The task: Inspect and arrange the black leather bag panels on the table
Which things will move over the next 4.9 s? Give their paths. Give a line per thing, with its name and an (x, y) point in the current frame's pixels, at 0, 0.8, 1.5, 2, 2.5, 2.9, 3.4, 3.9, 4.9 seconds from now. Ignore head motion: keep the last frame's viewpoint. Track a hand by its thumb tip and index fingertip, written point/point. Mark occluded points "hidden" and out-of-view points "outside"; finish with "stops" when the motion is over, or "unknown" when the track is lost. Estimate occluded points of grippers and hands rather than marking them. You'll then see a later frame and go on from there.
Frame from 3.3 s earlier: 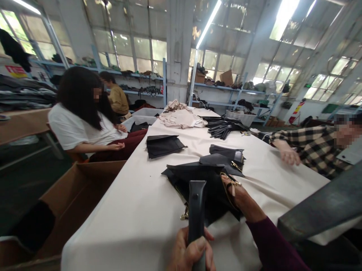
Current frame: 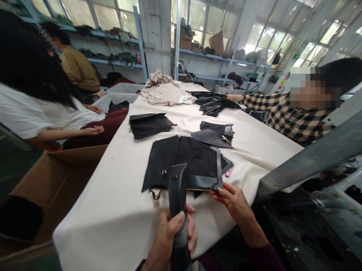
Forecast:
black handheld trimmer: (178, 203) (216, 211) (210, 210) (192, 216) (156, 220) (150, 218) (154, 202) (156, 204) hidden
black leather bag panel with gold zipper: (184, 164) (191, 164) (188, 168) (183, 167) (181, 165) (180, 164) (179, 160) (181, 159) (199, 161)
left hand: (183, 210)/(192, 212) (222, 220)/(227, 226) (215, 216)/(219, 217) (205, 244)/(210, 234) (162, 239)/(174, 232) (156, 230)/(169, 227) (160, 208)/(170, 207) (163, 211)/(173, 210) unknown
right hand: (218, 185)/(214, 183) (219, 186)/(215, 181) (218, 190)/(214, 179) (177, 170)/(169, 164) (166, 181)/(169, 185) (165, 177)/(168, 182) (170, 178)/(170, 180) (170, 170)/(169, 170) (191, 128)/(196, 132)

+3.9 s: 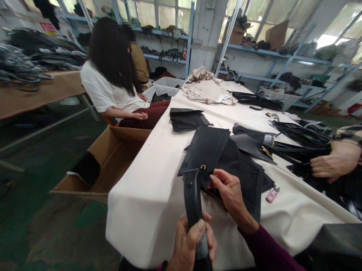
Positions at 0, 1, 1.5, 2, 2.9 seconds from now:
black handheld trimmer: (194, 206) hidden hidden (240, 225) (218, 222)
black leather bag panel with gold zipper: (222, 166) (245, 175) (267, 215) (267, 224) (258, 221)
right hand: (209, 174)/(206, 173) (245, 136)/(249, 141) (258, 159)/(268, 173) (259, 176)/(250, 183) (266, 168)/(266, 179)

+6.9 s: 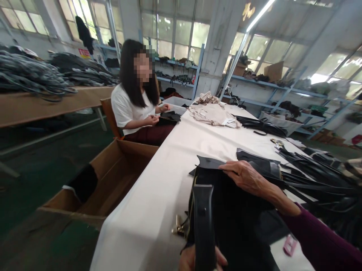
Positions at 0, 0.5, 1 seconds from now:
black leather bag panel with gold zipper: (232, 222) (258, 260) (263, 267)
right hand: (222, 170)/(219, 175) (240, 200)/(237, 213) (248, 219)/(236, 215)

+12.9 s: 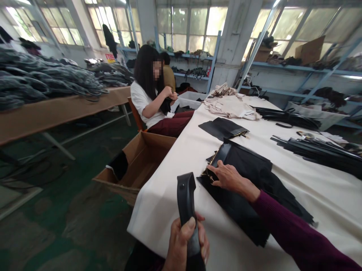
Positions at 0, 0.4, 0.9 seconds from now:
black handheld trimmer: (188, 211) (200, 209) (192, 194)
black leather bag panel with gold zipper: (238, 184) (243, 186) (247, 185)
left hand: (193, 217)/(202, 220) (205, 208)/(210, 215) (197, 193)/(202, 196)
right hand: (212, 179)/(209, 168) (216, 176)/(213, 168) (235, 177)/(228, 163)

